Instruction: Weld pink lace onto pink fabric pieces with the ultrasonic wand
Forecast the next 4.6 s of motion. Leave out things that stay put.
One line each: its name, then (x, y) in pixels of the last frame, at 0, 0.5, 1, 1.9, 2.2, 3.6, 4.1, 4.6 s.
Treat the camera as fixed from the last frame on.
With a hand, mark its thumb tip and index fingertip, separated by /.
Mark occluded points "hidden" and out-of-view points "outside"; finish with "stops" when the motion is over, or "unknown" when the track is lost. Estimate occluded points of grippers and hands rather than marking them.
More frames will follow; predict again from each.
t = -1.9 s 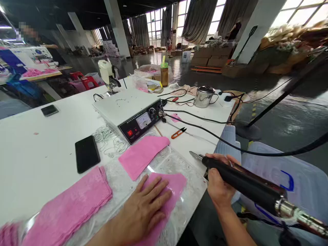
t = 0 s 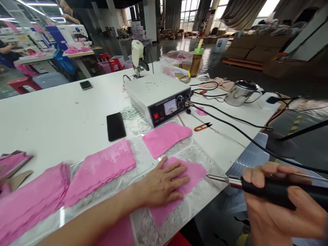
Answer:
black ultrasonic welding wand: (287, 192) (234, 223) (207, 235) outside outside outside outside hidden
left hand: (185, 198)/(190, 179) (165, 206)/(170, 184) (166, 209)/(170, 186) (131, 241)/(142, 224) outside outside outside outside
right hand: (286, 182)/(283, 173) (252, 226)/(238, 213) (216, 239)/(204, 220) unknown

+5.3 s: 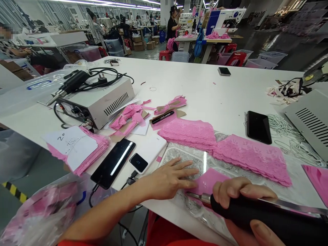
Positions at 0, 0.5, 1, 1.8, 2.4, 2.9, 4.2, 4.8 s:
black ultrasonic welding wand: (310, 225) (325, 224) outside outside outside outside (320, 197) (306, 193)
left hand: (179, 183)/(194, 187) (178, 182)/(196, 184) (206, 194)/(224, 192) (215, 196)/(229, 190) (211, 195)/(229, 192) (213, 210)/(224, 193) (200, 217)/(208, 204) (184, 208)/(192, 199)

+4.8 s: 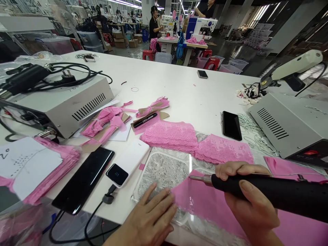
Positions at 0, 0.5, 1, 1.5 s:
black ultrasonic welding wand: (272, 193) (261, 198) (244, 204) (257, 205)
left hand: (168, 220)/(177, 208) (169, 225)/(175, 212) (170, 228)/(176, 212) (168, 223)/(176, 212)
right hand: (240, 178)/(242, 174) (235, 184)/(234, 180) (224, 195)/(221, 187) (225, 191)/(222, 184)

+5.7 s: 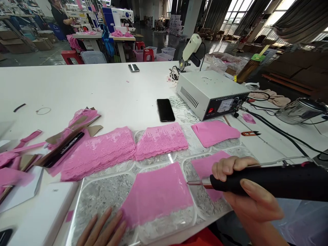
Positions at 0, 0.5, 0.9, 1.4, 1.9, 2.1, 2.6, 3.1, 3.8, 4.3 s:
black ultrasonic welding wand: (269, 182) (267, 184) (299, 165) (282, 135) (268, 138) (265, 138) (265, 137) (264, 137) (264, 139) (303, 129)
right hand: (243, 178)/(239, 170) (239, 181)/(234, 174) (267, 159)/(264, 155) (254, 138)/(251, 133) (245, 141)/(241, 135) (243, 141)/(239, 135) (243, 140)/(239, 134) (242, 140)/(237, 134) (243, 142)/(238, 137) (268, 129)/(269, 123)

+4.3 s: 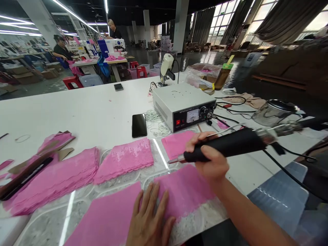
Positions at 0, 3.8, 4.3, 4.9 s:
black ultrasonic welding wand: (225, 147) (292, 174) (270, 166) (252, 166)
right hand: (200, 148)/(201, 142) (261, 170)/(259, 164) (245, 163)/(244, 157) (229, 161)/(230, 156)

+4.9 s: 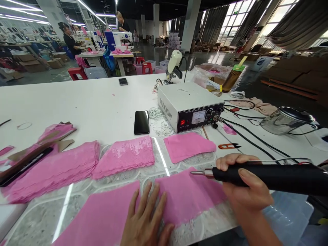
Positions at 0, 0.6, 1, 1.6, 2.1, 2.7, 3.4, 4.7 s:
black ultrasonic welding wand: (266, 178) (245, 175) (230, 177) (208, 191) (200, 190) (211, 202) (268, 199) (267, 236)
pink fabric piece with lace: (190, 195) (190, 195) (190, 195) (190, 195) (190, 195) (190, 195) (190, 195) (126, 211)
left hand: (163, 214)/(166, 195) (171, 219)/(167, 196) (174, 221)/(167, 197) outside/(167, 232) (171, 245)/(171, 228) outside/(168, 233) outside/(173, 240) (94, 207)/(95, 214)
right hand: (240, 169)/(241, 163) (220, 170)/(222, 163) (208, 171)/(208, 165) (198, 186)/(196, 178) (190, 185)/(190, 179) (201, 199)/(196, 192) (258, 185)/(257, 178) outside/(169, 244)

